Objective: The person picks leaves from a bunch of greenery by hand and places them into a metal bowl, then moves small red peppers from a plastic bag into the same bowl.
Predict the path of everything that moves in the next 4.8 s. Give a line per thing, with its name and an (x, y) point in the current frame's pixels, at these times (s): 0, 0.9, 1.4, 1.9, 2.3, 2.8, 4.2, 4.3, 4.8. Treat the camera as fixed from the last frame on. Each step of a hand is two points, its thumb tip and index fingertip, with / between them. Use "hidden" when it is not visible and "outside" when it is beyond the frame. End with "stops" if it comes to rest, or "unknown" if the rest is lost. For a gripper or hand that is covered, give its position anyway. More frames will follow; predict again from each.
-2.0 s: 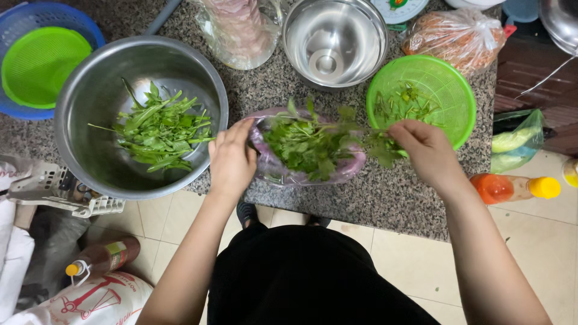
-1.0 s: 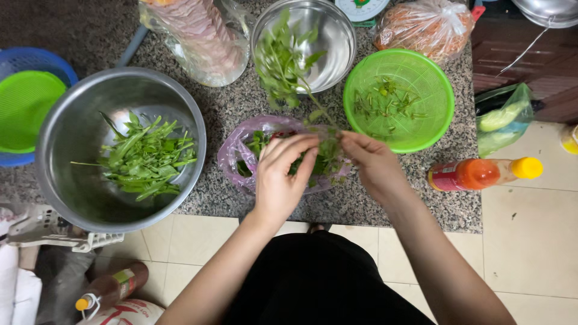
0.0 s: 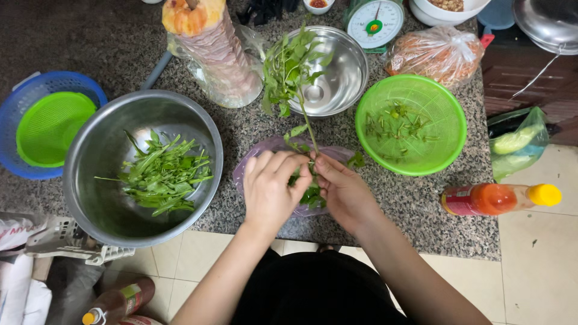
long leafy herb sprig: (297, 81) (282, 89) (262, 96) (266, 102) (256, 109) (257, 106) (272, 148) (272, 151) (257, 155)
left hand: (307, 168)/(305, 163) (286, 180)/(287, 166) (283, 180)/(281, 171) (215, 156)/(210, 149) (256, 146)/(254, 139) (212, 140)/(214, 134) (177, 174)/(167, 155) (198, 164)/(197, 157) (270, 174)/(268, 170)
right hand: (321, 160)/(312, 158) (317, 171)/(308, 168) (305, 178)/(297, 178) (320, 179)/(312, 174) (316, 181)/(308, 179) (330, 176)/(326, 171) (359, 167)/(357, 160) (359, 168)/(356, 160) (343, 174)/(337, 165)

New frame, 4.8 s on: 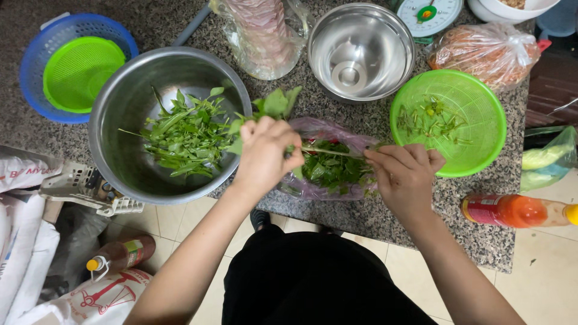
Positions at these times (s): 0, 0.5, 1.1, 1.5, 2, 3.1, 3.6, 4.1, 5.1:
long leafy herb sprig: (287, 131) (280, 131) (280, 126) (278, 127) (275, 126) (339, 129) (333, 136) (327, 139) (320, 121)
left hand: (296, 152)/(295, 148) (293, 154)/(293, 144) (216, 128)/(218, 122) (217, 139)/(220, 131) (272, 139)/(273, 131) (319, 152)/(318, 149) (322, 142)/(325, 137) (315, 144)/(314, 140) (299, 136)/(302, 128)
right hand: (373, 164)/(369, 154) (370, 161)/(369, 152) (369, 160)/(369, 152) (367, 160)/(367, 152) (359, 162)/(360, 154) (422, 183)/(426, 177) (412, 172)/(411, 167) (409, 172)/(406, 166) (407, 165)/(408, 157)

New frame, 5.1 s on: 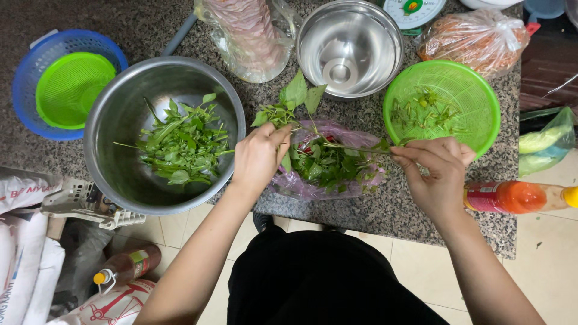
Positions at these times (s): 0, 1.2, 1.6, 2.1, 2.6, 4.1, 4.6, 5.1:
long leafy herb sprig: (305, 122) (270, 96) (241, 112) (241, 125) (244, 136) (445, 90) (425, 113) (425, 113)
left hand: (287, 138)/(289, 130) (186, 144)/(177, 129) (215, 126)/(210, 117) (214, 137)/(211, 129) (177, 161)/(161, 145) (244, 148)/(243, 133) (318, 176)/(325, 171) (341, 183)/(344, 175)
right hand: (395, 159)/(395, 151) (359, 140)/(358, 132) (337, 149)/(334, 145) (323, 156)/(318, 156) (325, 160)/(322, 155) (486, 133)/(484, 130) (387, 169)/(386, 165) (365, 179)/(372, 179)

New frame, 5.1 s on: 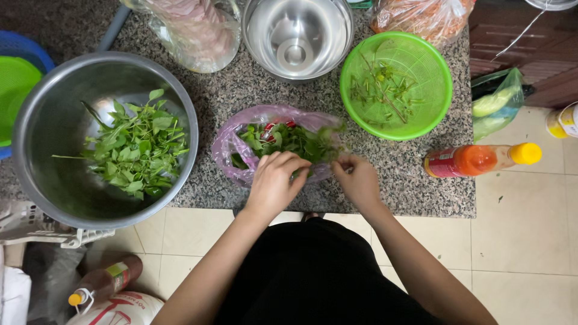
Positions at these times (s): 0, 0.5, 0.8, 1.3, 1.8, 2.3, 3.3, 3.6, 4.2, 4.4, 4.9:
small herb sprig: (323, 144) (329, 143) (329, 142) (328, 147) (378, 90) hidden hidden hidden hidden hidden hidden
thin-stemmed herb sprig: hidden hidden hidden hidden hidden hidden (287, 148) (287, 150) (285, 147) (273, 147) (280, 148)
left hand: (305, 174)/(307, 165) (313, 145)/(315, 136) (323, 150)/(324, 143) (315, 145)/(318, 138) (202, 120)/(204, 114) (212, 155)/(216, 145) (258, 157)/(256, 150) (274, 162)/(274, 151) (269, 142)/(270, 140) (219, 116)/(225, 115) (259, 154)/(257, 147)
right hand: (331, 164)/(339, 163) (325, 165)/(347, 156) (334, 162)/(341, 158) (338, 153)/(340, 149) (387, 107)/(382, 103) (327, 151)/(326, 143) (314, 157)/(314, 156) (304, 160)/(306, 157) (300, 158)/(302, 154) stops

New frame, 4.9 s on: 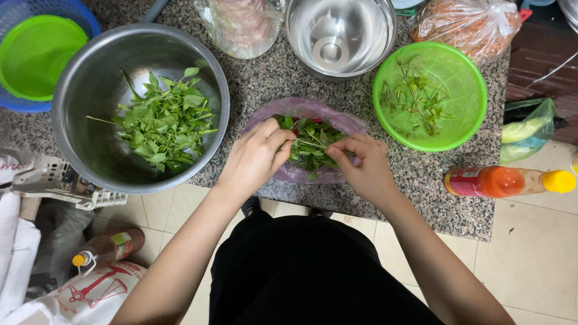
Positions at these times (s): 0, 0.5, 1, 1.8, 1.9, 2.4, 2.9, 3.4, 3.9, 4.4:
thin-stemmed herb sprig: (309, 142) (303, 143) (319, 142) (313, 144) (315, 144) (307, 143) (377, 114) (428, 105) stops
left hand: (291, 144)/(290, 136) (262, 117)/(264, 118) (304, 157)/(305, 143) (232, 128)/(238, 128) (228, 126)/(230, 124) (270, 140)/(272, 128) (249, 135)/(250, 119) (207, 124)/(173, 97) (299, 165)/(303, 153) (302, 155)/(307, 148)
right hand: (330, 153)/(333, 152) (334, 157)/(328, 158) (334, 154)/(325, 156) (339, 157)/(330, 159) (341, 156)/(333, 158) (336, 158)/(334, 154) (411, 139)/(409, 133) (370, 150)/(370, 146) (357, 151)/(361, 141) (349, 158)/(341, 149)

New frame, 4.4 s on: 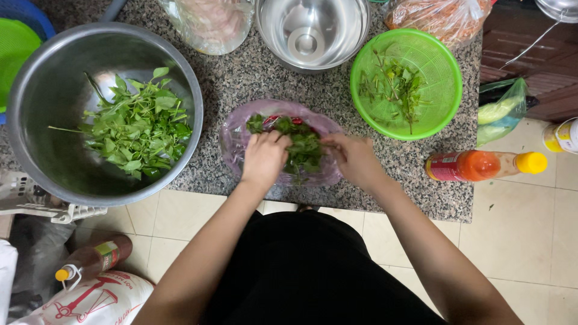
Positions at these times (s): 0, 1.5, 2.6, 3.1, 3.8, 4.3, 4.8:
purple plastic bag of herbs: (284, 144) (271, 160) (276, 156) (279, 162) stops
broad-leaved herb sprig: hidden hidden (294, 127) (346, 125) (309, 154) (286, 159) (293, 142)
left hand: (283, 151)/(288, 144) (281, 152)/(286, 140) (291, 175)/(303, 155) (285, 193)/(292, 185) (304, 126)/(306, 115) (274, 134)/(272, 129) (283, 150)/(283, 139)
right hand: (331, 152)/(322, 143) (325, 150)/(320, 141) (341, 124)/(343, 124) (464, 86)/(459, 97) (351, 115)/(350, 116) (315, 117)/(318, 117) (318, 98)/(328, 109)

